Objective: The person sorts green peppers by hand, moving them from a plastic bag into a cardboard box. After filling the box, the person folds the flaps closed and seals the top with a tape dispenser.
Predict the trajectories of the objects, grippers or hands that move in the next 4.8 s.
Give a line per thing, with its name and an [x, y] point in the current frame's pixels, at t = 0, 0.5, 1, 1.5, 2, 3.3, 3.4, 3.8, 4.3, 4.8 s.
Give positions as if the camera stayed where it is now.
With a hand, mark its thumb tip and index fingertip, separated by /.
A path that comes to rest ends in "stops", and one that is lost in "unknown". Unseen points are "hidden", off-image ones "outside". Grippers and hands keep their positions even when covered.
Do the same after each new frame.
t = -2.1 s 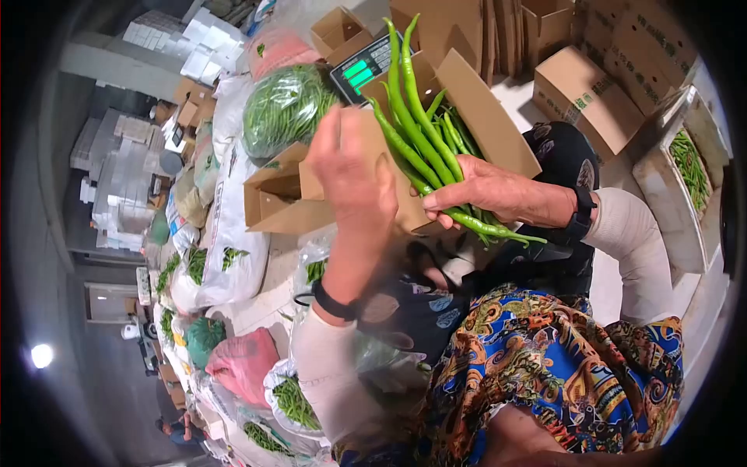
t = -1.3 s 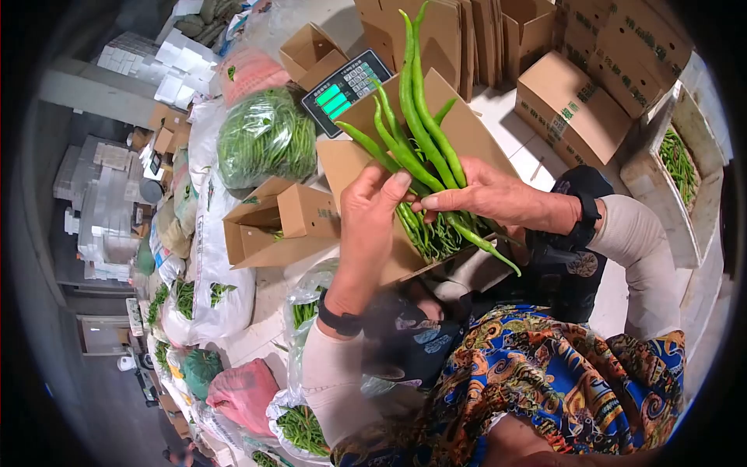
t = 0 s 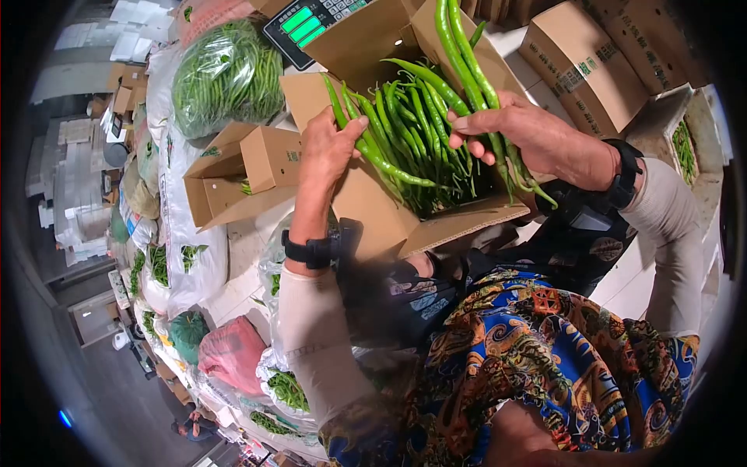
bunch of green peppers: [476, 88] [448, 88] [457, 71] [426, 97] [420, 105] [446, 117] [433, 134] [469, 98] [451, 119] [430, 119]
long pale green pepper: hidden hidden hidden [410, 96] [395, 105] [393, 131] [390, 145] [435, 58] [707, 119] hidden
left hand: [367, 120]/[358, 115] [440, 108]/[436, 111] [393, 135]/[386, 126] [422, 116]/[414, 102] [409, 109]/[402, 85] [398, 95]/[416, 81] [458, 115]/[471, 107] [442, 109]/[448, 101] [409, 103]/[422, 97] [416, 101]/[426, 93]
right hand: [458, 122]/[454, 128] [445, 147]/[434, 139] [467, 151]/[442, 142] [456, 195]/[439, 185] [453, 179]/[443, 172] [464, 153]/[456, 166] [469, 204]/[457, 203] [478, 166]/[465, 122] [707, 125]/[695, 104] [454, 184]/[463, 166]

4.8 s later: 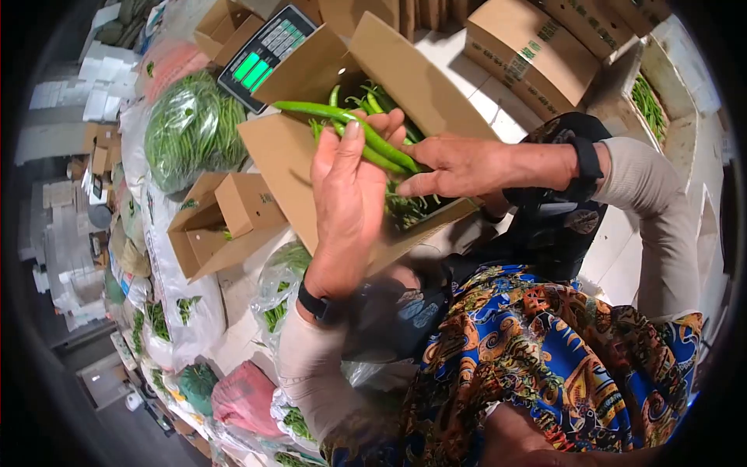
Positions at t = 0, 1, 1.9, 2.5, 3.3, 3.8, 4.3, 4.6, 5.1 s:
bunch of green peppers: [364, 138] [353, 160] [361, 157] [346, 181] hidden hidden hidden hidden hidden
clear plastic bag of peppers: [278, 292] [278, 292] [278, 292] [278, 292] [306, 329] [301, 350] [271, 372] [242, 395] [274, 351]
left hand: [345, 124]/[357, 114] [364, 159]/[359, 169] [371, 164]/[351, 165] [234, 225]/[246, 223] [341, 343]/[334, 332] [378, 357]/[377, 347] [335, 329]/[321, 327] [333, 272]/[312, 283] [328, 256]/[303, 279]
right hand: [405, 196]/[415, 176] [397, 33]/[393, 44] [415, 68]/[413, 73] [409, 122]/[407, 113] [284, 302]/[257, 289] [268, 295]/[255, 283] [241, 318]/[227, 302] [209, 352]/[207, 348] [272, 317]/[278, 300]

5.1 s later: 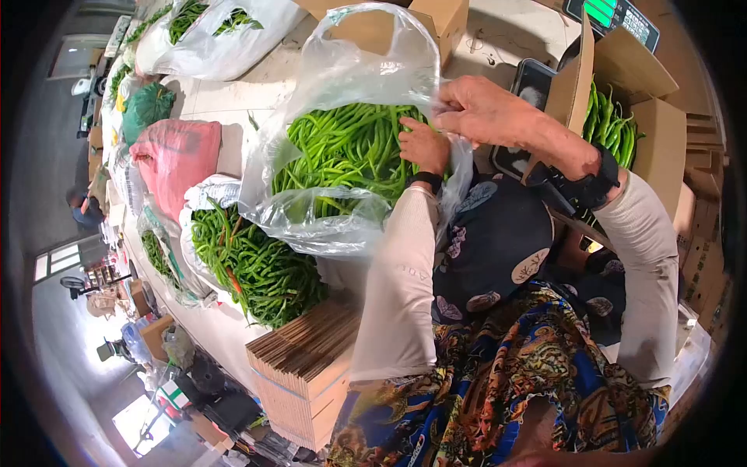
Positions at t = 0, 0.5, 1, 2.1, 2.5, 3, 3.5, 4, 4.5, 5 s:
clear plastic bag of peppers: [350, 152] [349, 139] [362, 139] [558, 158] stops
handful of green peppers: hidden hidden [370, 124] [678, 117] [692, 268] [674, 264] [676, 260] [676, 273] [666, 274] [663, 278]
green pepper: hidden hidden hidden hidden hidden hidden hidden hidden [671, 260] [648, 200]
left hand: [435, 133]/[396, 121] [442, 132]/[400, 115] [381, 130]/[346, 110] unknown
right hand: [430, 129]/[443, 123] [444, 105]/[447, 111] [462, 98]/[469, 105] unknown

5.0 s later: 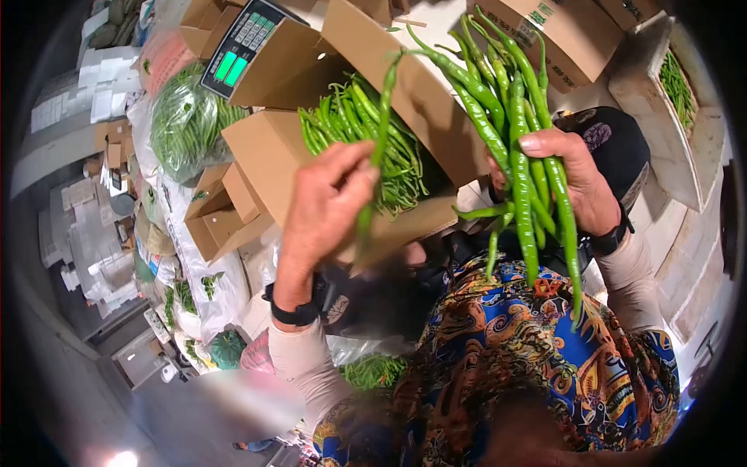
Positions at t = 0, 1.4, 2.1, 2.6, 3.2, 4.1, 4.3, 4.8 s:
handful of green peppers: [517, 146] [493, 144] [490, 145] [491, 142] [516, 133] [509, 118] [497, 119] [504, 124]
green pepper: [521, 175] [379, 149] [354, 170] hidden hidden hidden hidden hidden
pair of green peppers: hidden hidden hidden [474, 159] [357, 146] [354, 167] hidden hidden
pair of green peppers: hidden hidden hidden hidden hidden hidden [487, 155] [416, 121]
left hand: [368, 172]/[370, 151] [383, 181]/[374, 173] [334, 141]/[333, 143] [484, 157]/[462, 144] [355, 136]/[368, 118] [338, 136]/[330, 132] [477, 172]/[460, 138] [440, 152]/[443, 134]
right hand: [525, 140]/[487, 133] [479, 149]/[455, 122] [477, 139]/[460, 141] [482, 134]/[456, 124] [503, 123]/[461, 109] [494, 108]/[468, 104] [485, 108]/[460, 99] [489, 120]/[467, 112]

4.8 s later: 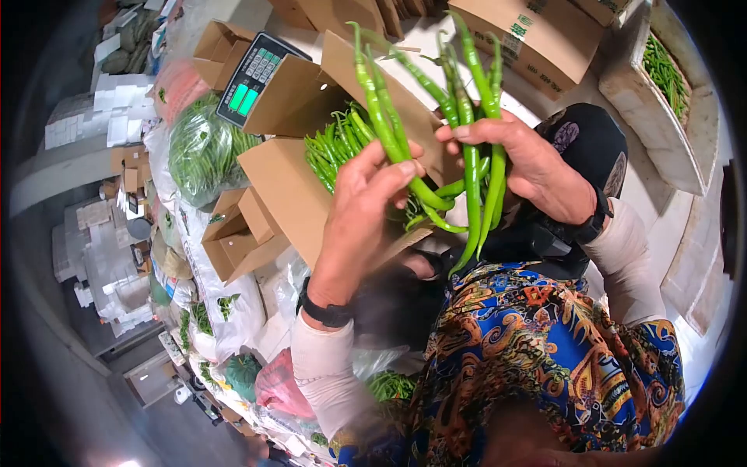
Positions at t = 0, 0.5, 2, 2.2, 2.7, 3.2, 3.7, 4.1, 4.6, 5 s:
handful of green peppers: [476, 134] [486, 122] [500, 104] [494, 106] [529, 109] [479, 116] [452, 121] [474, 124] [449, 128] [460, 134]
pair of green peppers: [394, 140] [384, 165] hidden hidden hidden hidden hidden hidden hidden hidden
green pepper: hidden hidden [480, 54] [450, 50] [319, 71] hidden hidden hidden hidden hidden
green pepper: hidden hidden hidden hidden hidden hidden [419, 91] [305, 150] [365, 146] [371, 146]
green pepper: hidden hidden hidden hidden hidden hidden hidden [486, 153] [453, 135] [461, 142]
curved green pepper: hidden hidden [423, 140] [425, 144] [483, 141] [454, 163] [432, 181] [438, 160] [415, 173] [433, 170]
left hand: [414, 165]/[421, 150] [399, 197]/[409, 176] [410, 174]/[419, 151] [375, 162]/[390, 143] [244, 169]/[242, 153] unknown
right hand: [461, 132]/[443, 129] [479, 105]/[455, 92] [496, 108]/[462, 75] [488, 131]/[448, 86] [522, 97]/[497, 91] [456, 117]/[452, 105] [441, 140]/[421, 111] [458, 105]/[452, 110] [437, 109]/[426, 110] [445, 119]/[437, 114]

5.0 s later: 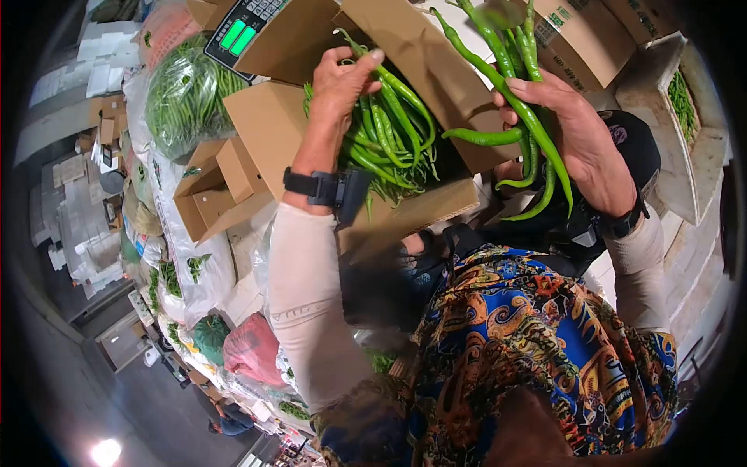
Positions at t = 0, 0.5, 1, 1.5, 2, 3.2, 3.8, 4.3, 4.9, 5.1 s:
handful of green peppers: [523, 105] [503, 102] [511, 100] [491, 100] [500, 103] [467, 135] [468, 131] [443, 145] [469, 100] [443, 111]
green pepper: [523, 113] [488, 112] [345, 117] hidden hidden hidden hidden hidden hidden hidden
curved green pepper: [484, 138] [469, 147] [490, 136] [482, 133] [313, 106] hidden hidden hidden hidden hidden
green pepper: hidden hidden [477, 56] [448, 64] [461, 70] [407, 128] [313, 138] hidden hidden hidden
curly-tipped green pepper: hidden hidden hidden hidden hidden [455, 129] [456, 121] [423, 136] [354, 160] [356, 171]
left hand: [374, 53]/[359, 54] [423, 76]/[423, 83] [314, 83]/[323, 77] [474, 141]/[473, 120] [309, 105]/[315, 104] [390, 124]/[399, 124] [296, 114]/[296, 125] [397, 122]/[398, 122] [325, 119]/[343, 105] [322, 122]/[341, 99]
right hand: [514, 84]/[497, 77] [489, 101]/[469, 86] [499, 89]/[476, 72] [483, 98]/[453, 82] [487, 94]/[465, 83] [446, 140]/[425, 132] [453, 127]/[429, 121] [431, 164]/[417, 172] [412, 60]/[394, 65] [383, 84]/[377, 91]

